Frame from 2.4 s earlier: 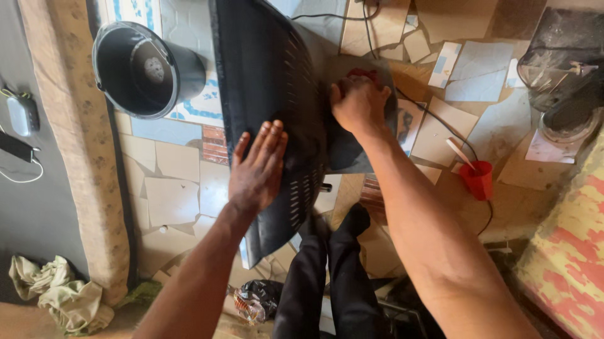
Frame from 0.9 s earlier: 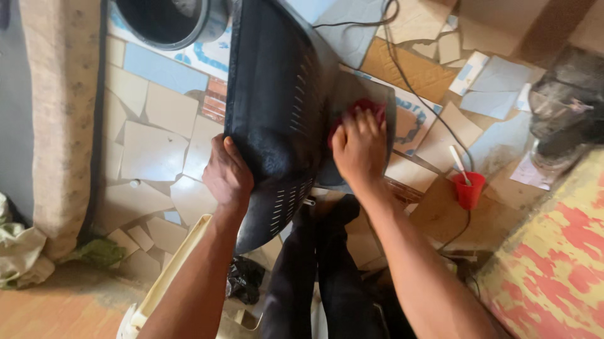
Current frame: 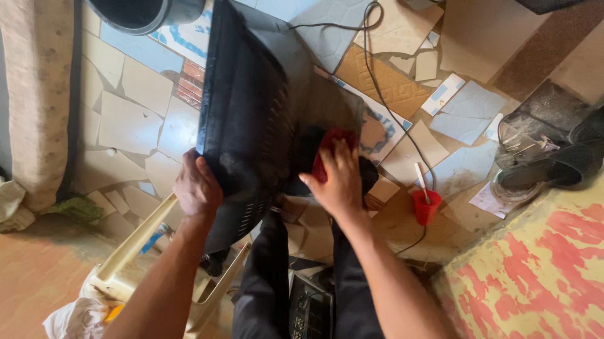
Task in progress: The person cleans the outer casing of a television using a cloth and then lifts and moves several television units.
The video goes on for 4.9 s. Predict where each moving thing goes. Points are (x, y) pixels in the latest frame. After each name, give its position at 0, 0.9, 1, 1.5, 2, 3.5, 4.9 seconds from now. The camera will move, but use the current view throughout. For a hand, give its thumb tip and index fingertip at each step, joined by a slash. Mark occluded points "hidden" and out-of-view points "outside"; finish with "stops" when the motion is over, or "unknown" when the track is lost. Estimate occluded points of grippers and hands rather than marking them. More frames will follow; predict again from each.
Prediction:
red cleaning cloth: (335, 149) (316, 132) (321, 110) (330, 118) (364, 100) (319, 200) (305, 196)
left hand: (200, 155)/(197, 150) (253, 126)/(230, 100) (253, 126)/(230, 100) (252, 127)/(242, 101) (251, 127)/(240, 99) (255, 127)/(245, 94) (259, 184)/(255, 101)
right hand: (306, 175)/(325, 148) (309, 159)/(309, 136) (315, 128)/(315, 110) (319, 144)/(319, 128) (341, 107)/(350, 100) (291, 188)/(321, 189) (307, 196)/(309, 191)

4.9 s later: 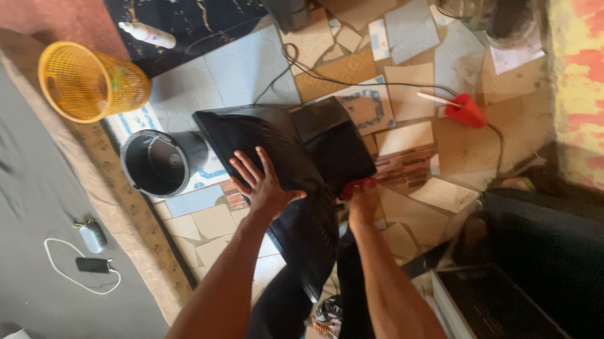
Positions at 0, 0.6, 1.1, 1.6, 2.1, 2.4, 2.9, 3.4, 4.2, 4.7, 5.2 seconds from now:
red cleaning cloth: (358, 187) (360, 183) (337, 188) (322, 213) (302, 215) (278, 184) (281, 187) (325, 161) (340, 187) (353, 182) (363, 176)
left hand: (306, 195)/(256, 148) (307, 194)/(256, 147) (305, 193)/(259, 146) (305, 196)/(261, 146) (297, 181)/(259, 150) (287, 164)/(276, 157) (253, 205)/(298, 183) (334, 163)/(343, 162) (337, 183)/(341, 187) (346, 173)/(358, 181) (359, 172)/(367, 174)
right hand: (358, 184)/(358, 182) (347, 188)/(357, 179) (319, 199)/(326, 189) (298, 227)/(309, 214) (270, 211)/(286, 206) (250, 171)/(267, 172) (255, 221)/(272, 224) (311, 223)/(321, 231) (318, 211)/(321, 221) stops

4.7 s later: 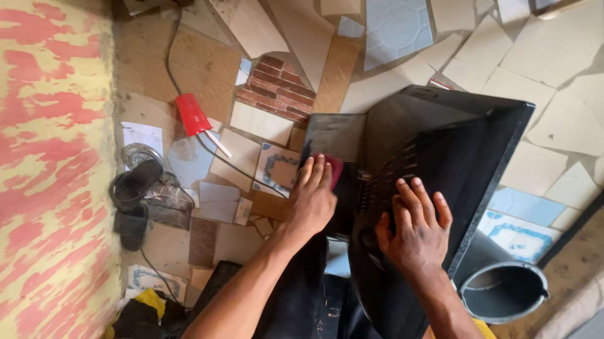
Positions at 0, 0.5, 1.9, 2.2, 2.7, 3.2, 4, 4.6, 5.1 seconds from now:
red cleaning cloth: (330, 170) (320, 138) (353, 148) (361, 120) (323, 111) (298, 183) (368, 166) (447, 136) (429, 90)
left hand: (330, 191)/(325, 165) (320, 149)/(315, 135) (345, 166)/(353, 150) (358, 131)/(356, 118) (322, 117)/(323, 117) (295, 206)/(298, 187) (360, 181)/(371, 165) (435, 155)/(436, 130) (425, 95)/(430, 82)
right hand: (388, 212)/(397, 197) (386, 213)/(394, 198) (346, 187)/(348, 166) (339, 186)/(342, 171) (339, 188)/(341, 177) (342, 195)/(342, 184) (427, 186)/(438, 164) (421, 185)/(435, 169) (418, 189)/(431, 170)

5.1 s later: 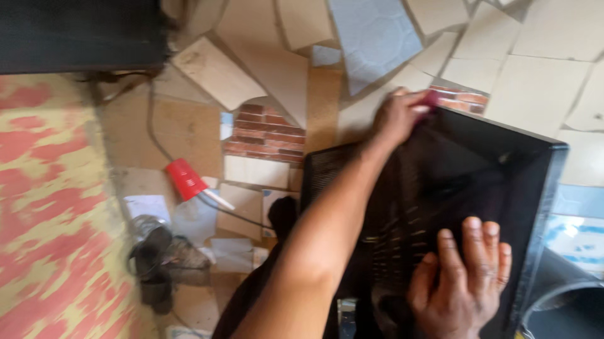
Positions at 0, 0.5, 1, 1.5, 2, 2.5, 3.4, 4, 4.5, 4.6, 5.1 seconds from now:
red cleaning cloth: (427, 103) (366, 161) (459, 316) (528, 183) outside (529, 195) outside outside outside outside outside
left hand: (423, 110)/(425, 93) (369, 159)/(364, 152) outside (525, 199)/(522, 173) outside (499, 202)/(586, 190) outside outside outside outside outside
right hand: (434, 252)/(445, 228) (433, 249)/(443, 223) outside outside outside outside outside outside outside outside outside

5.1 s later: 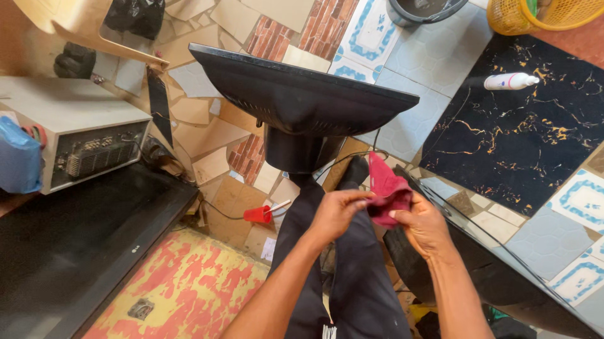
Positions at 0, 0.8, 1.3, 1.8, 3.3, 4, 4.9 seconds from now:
red cleaning cloth: (387, 194) (400, 209) (380, 218) (372, 221) (364, 172) (334, 95) (287, 87)
left hand: (363, 205)/(370, 196) (381, 251)/(400, 249) (374, 227)/(372, 213) (370, 229)/(368, 215) (352, 186)/(352, 179) (252, 80)/(253, 68) (237, 85)/(216, 48)
right hand: (391, 212)/(389, 192) (413, 194)/(401, 182) (379, 216)/(366, 215) (374, 216)/(369, 214) (377, 187)/(403, 156) (314, 99)/(326, 77) (261, 87)/(275, 65)

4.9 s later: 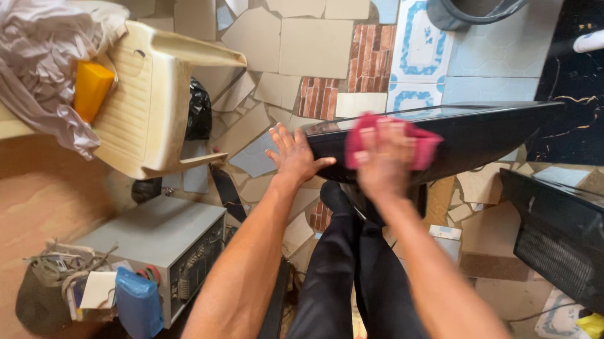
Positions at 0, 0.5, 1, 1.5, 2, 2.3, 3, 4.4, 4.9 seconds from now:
red cleaning cloth: (392, 144) (522, 125) (389, 140) (513, 122) (446, 135) (466, 135) (409, 146) (312, 158) (384, 115)
left hand: (333, 161)/(297, 132) (327, 161)/(293, 129) (324, 161)/(289, 129) (325, 162)/(290, 129) (325, 163)/(289, 131) (328, 167)/(295, 135) (298, 176)/(282, 131) (330, 118)/(345, 113) (394, 96)/(388, 89)
right hand: (361, 153)/(371, 128) (501, 133)/(504, 108) (377, 150)/(364, 128) (494, 127)/(494, 104) (430, 140)/(420, 122) (441, 136)/(443, 113) (389, 144)/(387, 121) (301, 140)/(314, 161) (396, 81)/(415, 103)

